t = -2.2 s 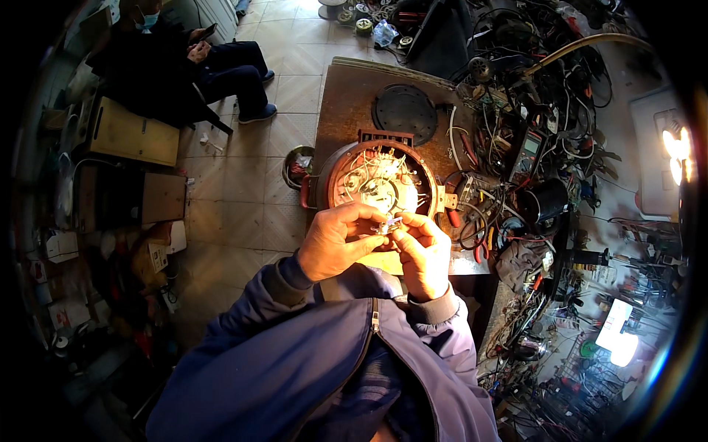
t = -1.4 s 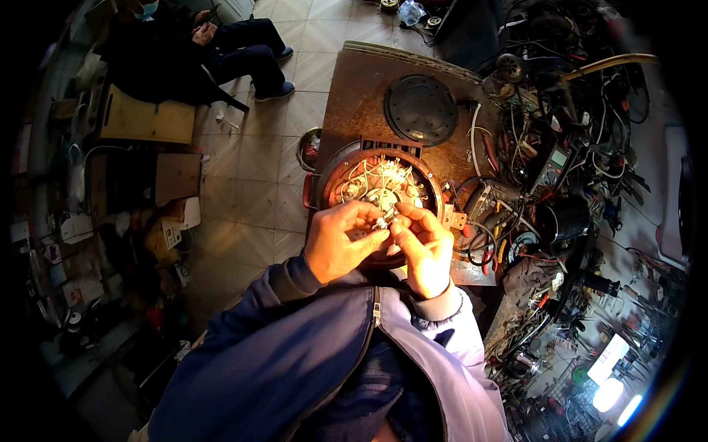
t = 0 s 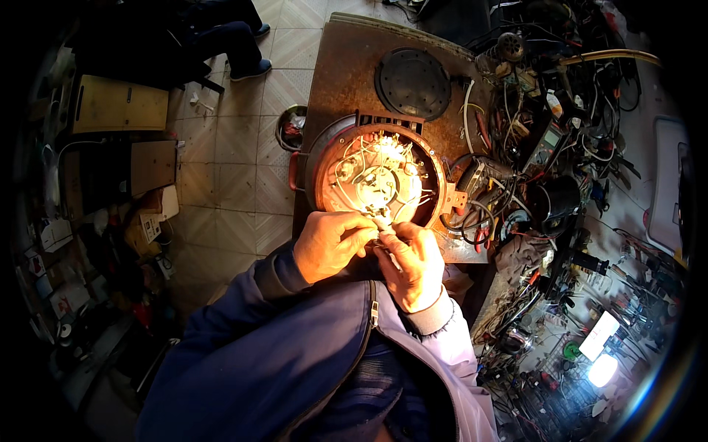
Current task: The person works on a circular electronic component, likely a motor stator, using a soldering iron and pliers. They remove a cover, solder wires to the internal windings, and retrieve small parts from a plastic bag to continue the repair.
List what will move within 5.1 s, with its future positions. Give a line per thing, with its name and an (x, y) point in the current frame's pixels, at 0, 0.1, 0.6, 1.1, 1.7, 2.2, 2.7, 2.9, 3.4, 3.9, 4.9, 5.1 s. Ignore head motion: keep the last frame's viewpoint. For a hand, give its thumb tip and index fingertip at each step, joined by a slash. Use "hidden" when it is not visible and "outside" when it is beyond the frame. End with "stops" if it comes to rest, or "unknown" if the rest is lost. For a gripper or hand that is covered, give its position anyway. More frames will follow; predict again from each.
small wired metal switch component: (382, 222) (383, 222) (380, 201) (380, 202) (381, 205) (384, 209) hidden hidden hidden hidden hidden hidden
left hand: (373, 233)/(373, 228) (374, 230)/(374, 230) (360, 199)/(365, 189) (363, 203)/(368, 193) (362, 205)/(369, 194) (370, 204)/(370, 196) (369, 207)/(375, 192) (369, 207)/(373, 194) (370, 209)/(370, 201) stops
right hand: (382, 251)/(387, 232) (379, 248)/(383, 233) (397, 201)/(401, 198) (392, 197)/(397, 198) (394, 200)/(394, 194) (400, 211)/(399, 205) (389, 203)/(392, 203) (389, 201)/(393, 205) (390, 199)/(391, 189) stops

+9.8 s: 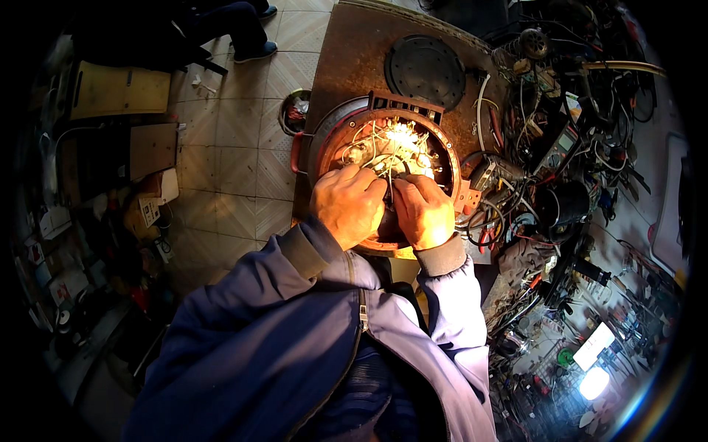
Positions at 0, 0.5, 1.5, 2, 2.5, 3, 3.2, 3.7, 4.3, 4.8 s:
left hand: (379, 199)/(375, 195) (371, 195)/(376, 186) (370, 190)/(373, 186) (372, 192)/(374, 187) (376, 197)/(376, 187) (377, 195)/(378, 187) (376, 195)/(378, 186) (371, 192)/(375, 185) (370, 188)/(373, 182) (364, 188)/(377, 180)
right hand: (399, 192)/(398, 180) (395, 190)/(394, 179) (394, 188)/(392, 177) (395, 189)/(395, 178) (396, 188)/(394, 177) (395, 186)/(397, 179) (394, 185)/(398, 179) (395, 186)/(392, 178) (395, 185)/(391, 170) (430, 236)/(430, 227)

